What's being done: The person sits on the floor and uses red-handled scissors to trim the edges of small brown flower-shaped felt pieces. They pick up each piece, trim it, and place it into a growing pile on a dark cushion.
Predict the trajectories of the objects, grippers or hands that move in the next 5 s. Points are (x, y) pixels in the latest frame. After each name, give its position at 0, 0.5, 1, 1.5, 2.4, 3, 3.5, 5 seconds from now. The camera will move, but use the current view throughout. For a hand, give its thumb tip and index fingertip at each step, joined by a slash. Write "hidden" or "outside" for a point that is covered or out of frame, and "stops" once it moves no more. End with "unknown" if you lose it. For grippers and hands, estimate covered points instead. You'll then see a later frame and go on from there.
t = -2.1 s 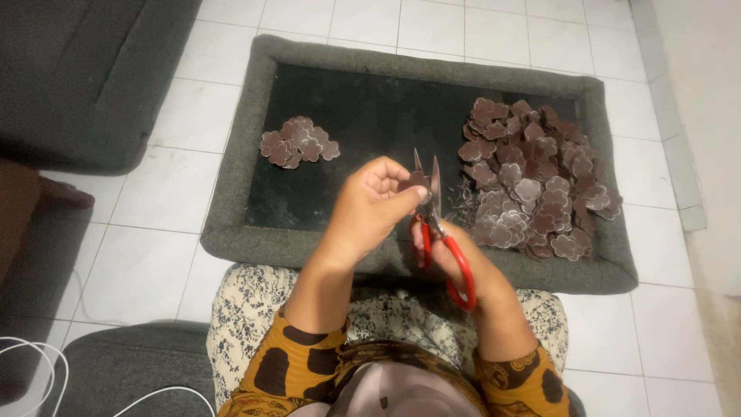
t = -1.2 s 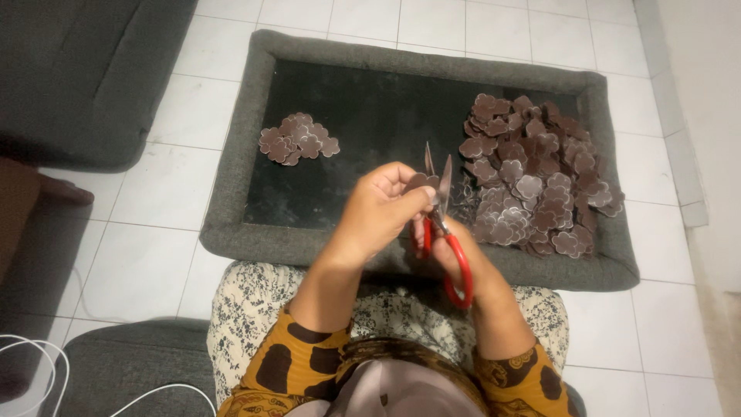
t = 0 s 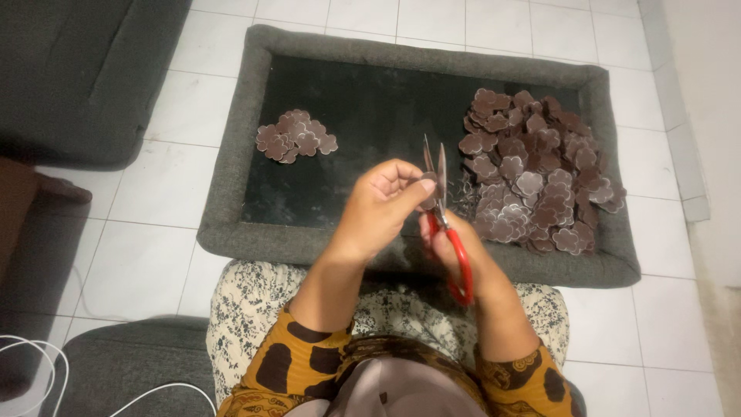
red-handled scissors: (442, 220) (445, 222) (448, 223) (444, 226) (443, 219) (440, 222) (437, 221) (463, 203)
brown felt flower piece: (428, 189) (432, 189) (437, 191) (431, 193) (427, 189) (412, 191) (410, 188) (408, 173)
left hand: (428, 184)/(427, 184) (430, 187)/(430, 186) (433, 189)/(434, 188) (428, 189)/(428, 187) (426, 182)/(427, 178) (414, 185)/(416, 180) (412, 179)/(414, 180) (390, 171)/(417, 155)
right hand: (439, 236)/(422, 232) (446, 244)/(414, 214) (456, 247)/(417, 230) (442, 246)/(424, 241) (440, 231)/(428, 237) (435, 236)/(429, 243) (429, 234)/(427, 243) (453, 202)/(448, 225)

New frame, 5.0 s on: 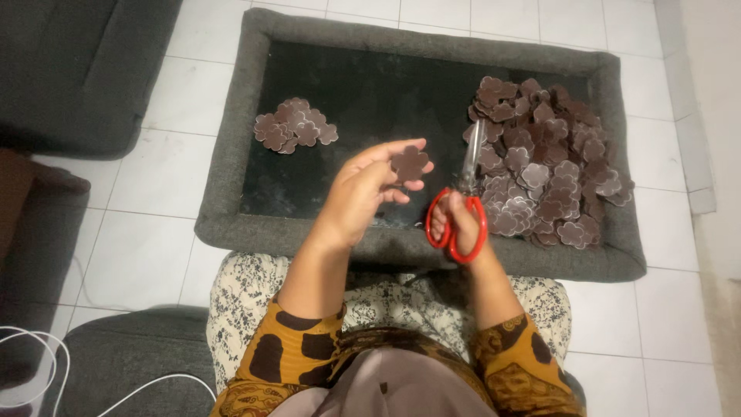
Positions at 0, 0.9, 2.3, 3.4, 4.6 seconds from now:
red-handled scissors: (465, 193) (472, 188) (542, 224) (580, 176) (476, 198)
brown felt flower piece: (409, 163) (282, 120) hidden hidden hidden
left hand: (391, 161)/(418, 145) (293, 119)/(272, 103) (487, 138)/(481, 99) (432, 162)/(428, 132) (439, 164)/(439, 147)
right hand: (456, 193)/(450, 216) (463, 186)/(451, 203) (532, 223)/(515, 232) (554, 169)/(543, 178) (435, 212)/(442, 207)

